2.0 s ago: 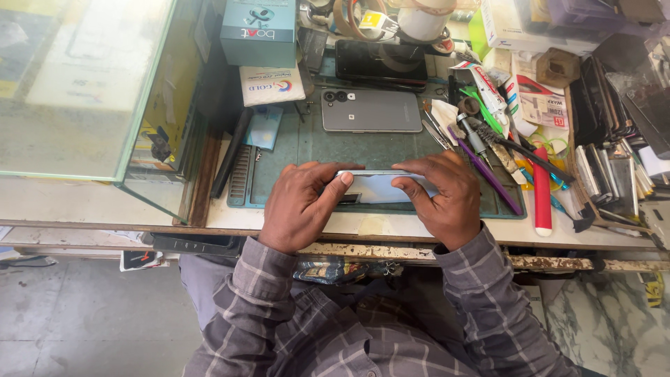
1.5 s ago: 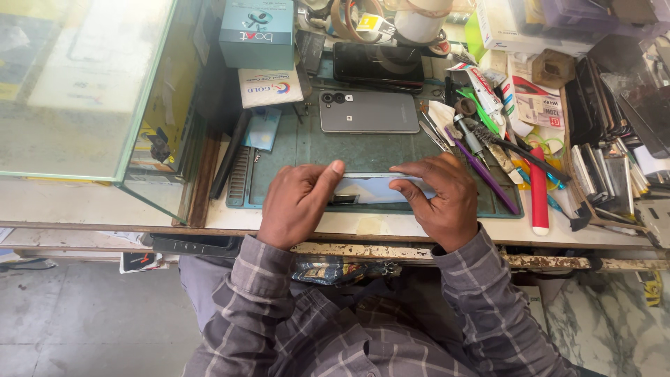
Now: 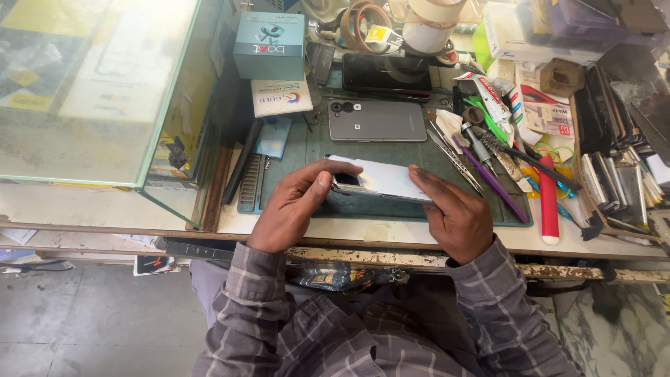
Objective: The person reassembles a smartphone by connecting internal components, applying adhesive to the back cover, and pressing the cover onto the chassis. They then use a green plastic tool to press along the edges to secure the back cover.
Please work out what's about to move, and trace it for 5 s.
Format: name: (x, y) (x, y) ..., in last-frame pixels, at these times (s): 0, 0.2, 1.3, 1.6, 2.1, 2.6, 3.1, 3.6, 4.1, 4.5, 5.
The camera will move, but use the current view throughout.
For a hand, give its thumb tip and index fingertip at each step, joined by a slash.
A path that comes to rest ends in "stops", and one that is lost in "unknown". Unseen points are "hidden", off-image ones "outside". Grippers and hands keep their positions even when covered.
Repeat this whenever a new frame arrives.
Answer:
light blue smartphone: (380, 179) (380, 181) (384, 185) (386, 186) (383, 183) (381, 173) (382, 184) (386, 197) (384, 195) (382, 192) (376, 191)
left hand: (331, 173)/(356, 174) (335, 177)/(355, 181) (346, 186)/(351, 174) (351, 190)/(351, 176) (351, 198)/(347, 176) (336, 196)/(342, 141) (345, 184)/(341, 167) (349, 198)/(348, 176) (347, 193)/(345, 172) (344, 188)/(343, 169) (337, 186)/(338, 165)
right hand: (432, 199)/(414, 169) (432, 200)/(414, 171) (429, 199)/(423, 179) (429, 197)/(427, 179) (427, 199)/(437, 188) (427, 196)/(439, 181) (430, 194)/(440, 151) (438, 185)/(432, 180) (433, 188)/(425, 177) (406, 208)/(433, 147) (396, 222)/(419, 160)

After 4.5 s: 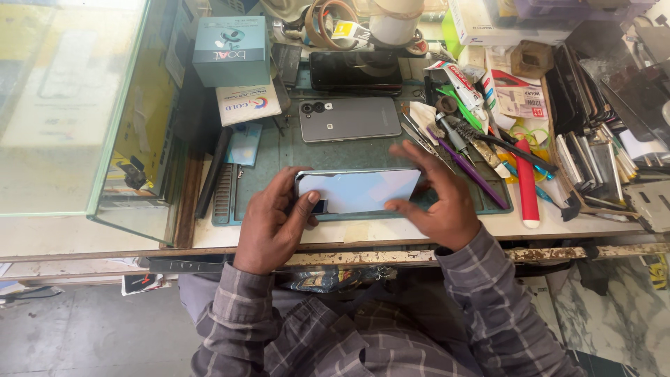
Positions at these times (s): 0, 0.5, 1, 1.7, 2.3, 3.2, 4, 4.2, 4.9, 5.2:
light blue smartphone: (358, 193) (352, 193) (365, 196) (350, 153) (356, 183) (359, 186) (340, 138) (339, 140) (341, 144) (328, 149)
left hand: (317, 193)/(315, 173) (310, 191)/(311, 169) (393, 231)/(382, 178) (364, 184)/(351, 135) (363, 208)/(369, 157) (367, 214)/(379, 148) (364, 165)/(340, 115) (368, 167)/(348, 118) (369, 169)/(346, 116) (358, 175)/(345, 127)
right hand: (385, 207)/(406, 142) (376, 221)/(392, 157) (375, 242)/(396, 174) (383, 210)/(393, 182) (472, 152)/(474, 141) (464, 141)/(468, 137) (358, 132)/(362, 121) (358, 133)/(361, 122) (356, 148)/(358, 139) (350, 149)/(355, 139)

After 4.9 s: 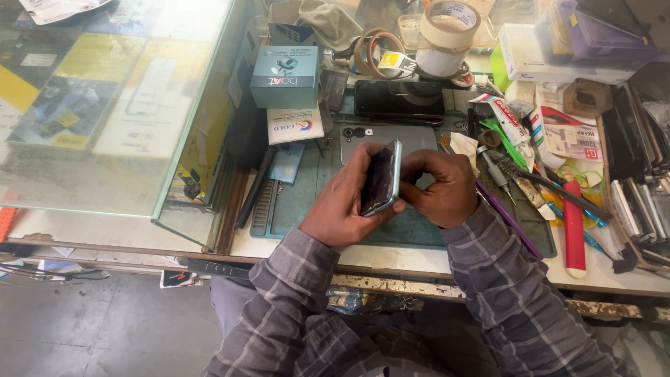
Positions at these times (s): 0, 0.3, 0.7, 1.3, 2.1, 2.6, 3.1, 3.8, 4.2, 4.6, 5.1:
light blue smartphone: (381, 179) (367, 183) (369, 179) (390, 201) (403, 198) (397, 186) (385, 183) (398, 188) (399, 196) (407, 192) (420, 179)
green rubber band: hidden hidden (393, 162) (408, 160) (411, 179) (397, 191) (380, 188) (388, 191) (391, 198) (399, 196) (414, 182)
left hand: (406, 207)/(388, 153) (395, 212)/(386, 163) (396, 206)/(385, 153) (401, 234)/(402, 171) (408, 221)/(403, 167) (411, 212)/(395, 159) (408, 209)/(387, 157) (412, 231)/(389, 157) (405, 231)/(393, 162) (405, 233)/(396, 161) (409, 229)/(390, 160)
right hand: (394, 182)/(398, 173) (388, 182)/(395, 174) (399, 160)/(400, 150) (408, 151)/(408, 137) (432, 230)/(423, 191) (411, 233)/(410, 219) (397, 205)/(406, 167) (419, 238)/(414, 136) (404, 229)/(419, 150) (427, 210)/(442, 141) (448, 202)/(452, 116)

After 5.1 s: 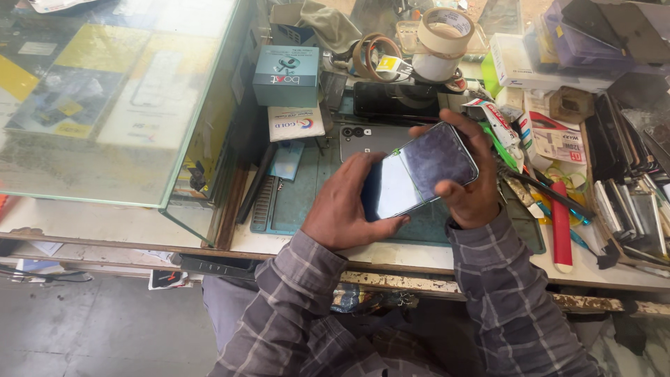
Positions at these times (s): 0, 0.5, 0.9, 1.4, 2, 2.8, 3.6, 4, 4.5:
light blue smartphone: (417, 173) (411, 172) (409, 168) (410, 168) (403, 184) (399, 175) (407, 191) stops
green rubber band: (410, 176) (401, 175) (394, 177) (390, 180) (387, 200) (391, 191) (408, 204) (412, 206) (414, 206)
left hand: (406, 221)/(387, 155) (403, 216)/(377, 136) (407, 213)/(381, 128) (398, 213)/(359, 112) (389, 209)/(386, 141) (356, 180)/(375, 189) (383, 193)/(394, 209) (386, 199)/(394, 214) (388, 207)/(396, 218)
right hand: (444, 193)/(446, 113) (412, 216)/(431, 106) (411, 214)/(413, 121) (400, 224)/(393, 141) (421, 180)/(411, 140) (423, 160)/(421, 155) (419, 156)/(406, 151) (419, 156)/(404, 154) (413, 159)/(400, 154)

